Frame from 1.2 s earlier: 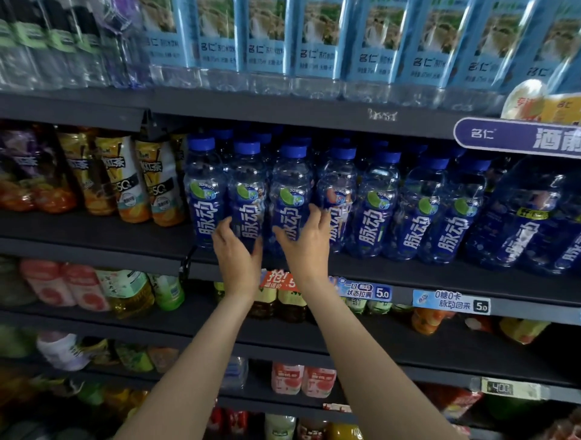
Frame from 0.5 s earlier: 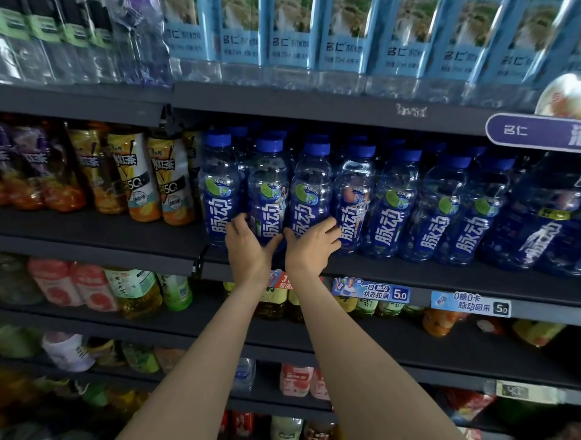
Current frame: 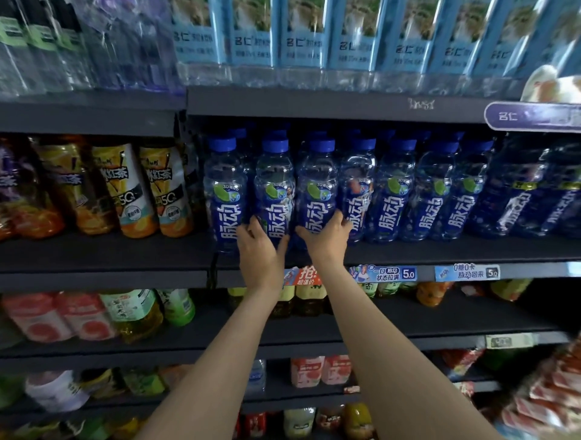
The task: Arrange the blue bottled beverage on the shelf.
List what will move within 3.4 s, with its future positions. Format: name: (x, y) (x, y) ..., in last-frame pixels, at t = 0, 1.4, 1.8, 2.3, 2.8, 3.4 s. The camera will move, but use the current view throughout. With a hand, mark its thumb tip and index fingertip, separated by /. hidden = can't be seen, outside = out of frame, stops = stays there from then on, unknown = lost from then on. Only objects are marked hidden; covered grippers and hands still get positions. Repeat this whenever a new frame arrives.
left hand: (285, 232)/(255, 214) (343, 237)/(328, 240) (368, 228)/(337, 230) (379, 232)/(357, 239) (402, 229)/(372, 231) (418, 233)/(397, 231)
right hand: (298, 226)/(336, 210) (380, 216)/(404, 216) (376, 221)/(400, 218) (406, 216)/(427, 214) (411, 223)/(435, 220) (444, 212)/(459, 209)

